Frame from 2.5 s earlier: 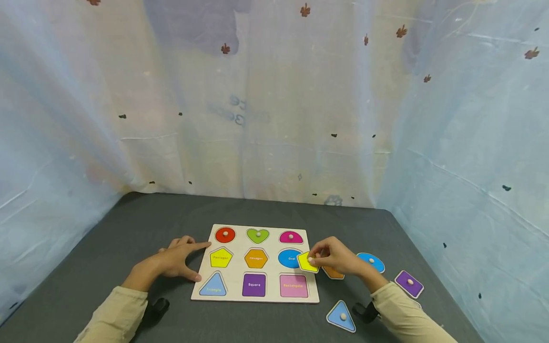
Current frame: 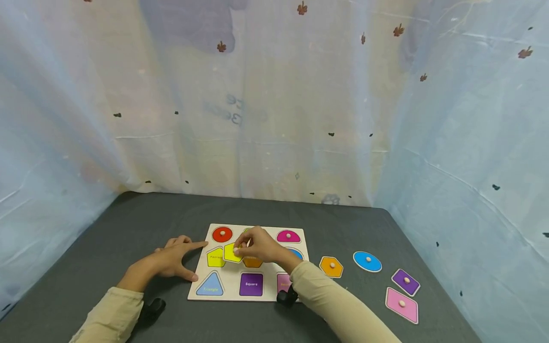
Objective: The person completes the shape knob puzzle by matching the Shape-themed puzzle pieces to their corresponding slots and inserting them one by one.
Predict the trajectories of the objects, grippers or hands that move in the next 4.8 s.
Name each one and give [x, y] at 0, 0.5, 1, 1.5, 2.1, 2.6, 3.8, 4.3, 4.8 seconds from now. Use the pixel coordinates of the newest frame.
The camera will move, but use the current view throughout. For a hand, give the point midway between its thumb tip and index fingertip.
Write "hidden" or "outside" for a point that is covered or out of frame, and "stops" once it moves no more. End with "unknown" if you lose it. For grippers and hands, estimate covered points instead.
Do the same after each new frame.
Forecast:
yellow pentagon puzzle piece: [233, 252] [222, 255] stops
right hand: [229, 253] [218, 256] [214, 257] [213, 258] [213, 258] [212, 258] [242, 250] [263, 251] [284, 257]

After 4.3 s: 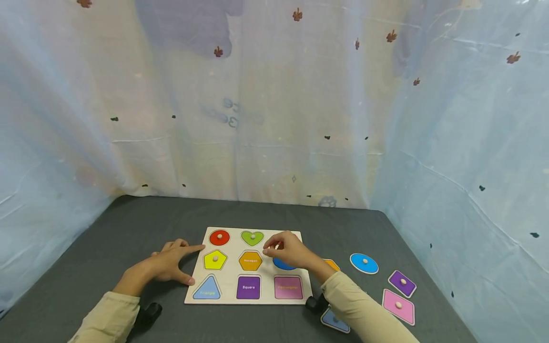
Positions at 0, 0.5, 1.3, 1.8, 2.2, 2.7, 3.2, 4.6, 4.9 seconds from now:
orange hexagon puzzle piece: [329, 267] [329, 267] [329, 267] [329, 267] [329, 267] [328, 269] [328, 269] [304, 256] [296, 255]
right hand: [259, 254] [280, 260] [312, 262] [321, 262] [325, 266] [326, 270] [326, 271] [302, 257] [294, 256]

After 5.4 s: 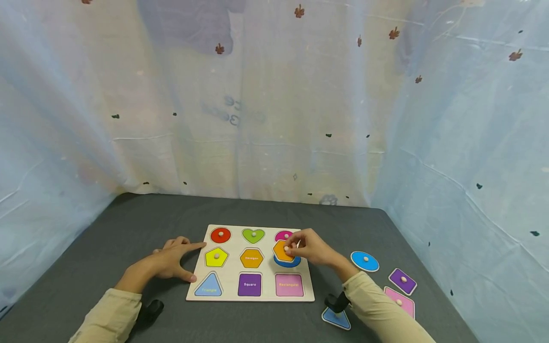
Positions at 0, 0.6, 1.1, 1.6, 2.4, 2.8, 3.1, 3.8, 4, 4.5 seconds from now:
orange hexagon puzzle piece: [285, 251] [271, 251] [264, 249] [257, 252] [252, 257] stops
right hand: [282, 253] [267, 252] [259, 251] [255, 252] [248, 257] stops

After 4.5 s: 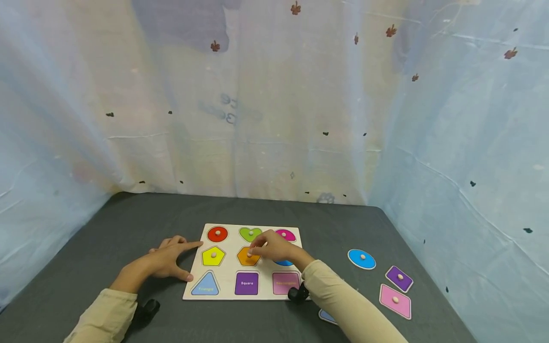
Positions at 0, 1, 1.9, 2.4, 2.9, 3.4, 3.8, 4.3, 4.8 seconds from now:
right hand: [245, 254] [264, 252] [286, 251] [303, 250] [318, 251] [336, 249] [348, 250] [357, 258] [359, 259]

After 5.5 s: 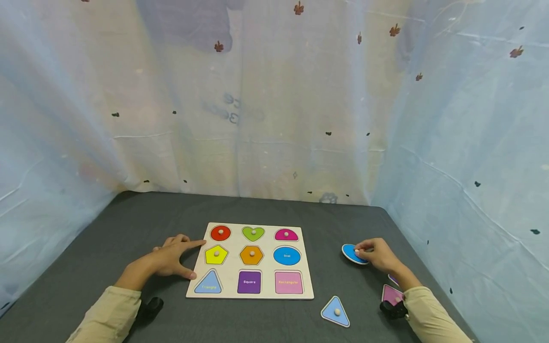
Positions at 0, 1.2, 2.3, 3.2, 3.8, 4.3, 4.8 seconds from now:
blue oval puzzle piece: [355, 253] [337, 250] [313, 249] [292, 252] [288, 254] stops
right hand: [352, 253] [334, 249] [309, 249] [288, 251] [284, 254] [282, 254] [287, 252]

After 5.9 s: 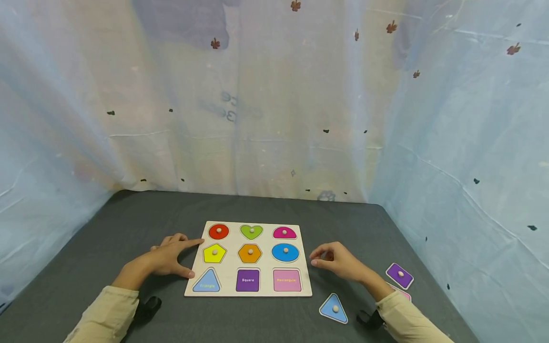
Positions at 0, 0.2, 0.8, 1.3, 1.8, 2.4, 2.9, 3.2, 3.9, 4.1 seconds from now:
light blue triangle puzzle piece: [334, 310] [334, 310] [334, 310] [335, 309] [333, 306] [323, 287] [303, 274] [287, 270] [257, 266] [251, 264]
right hand: [308, 263] [312, 269] [322, 290] [330, 310] [331, 312] [319, 290] [299, 276] [283, 273] [253, 269] [247, 268]

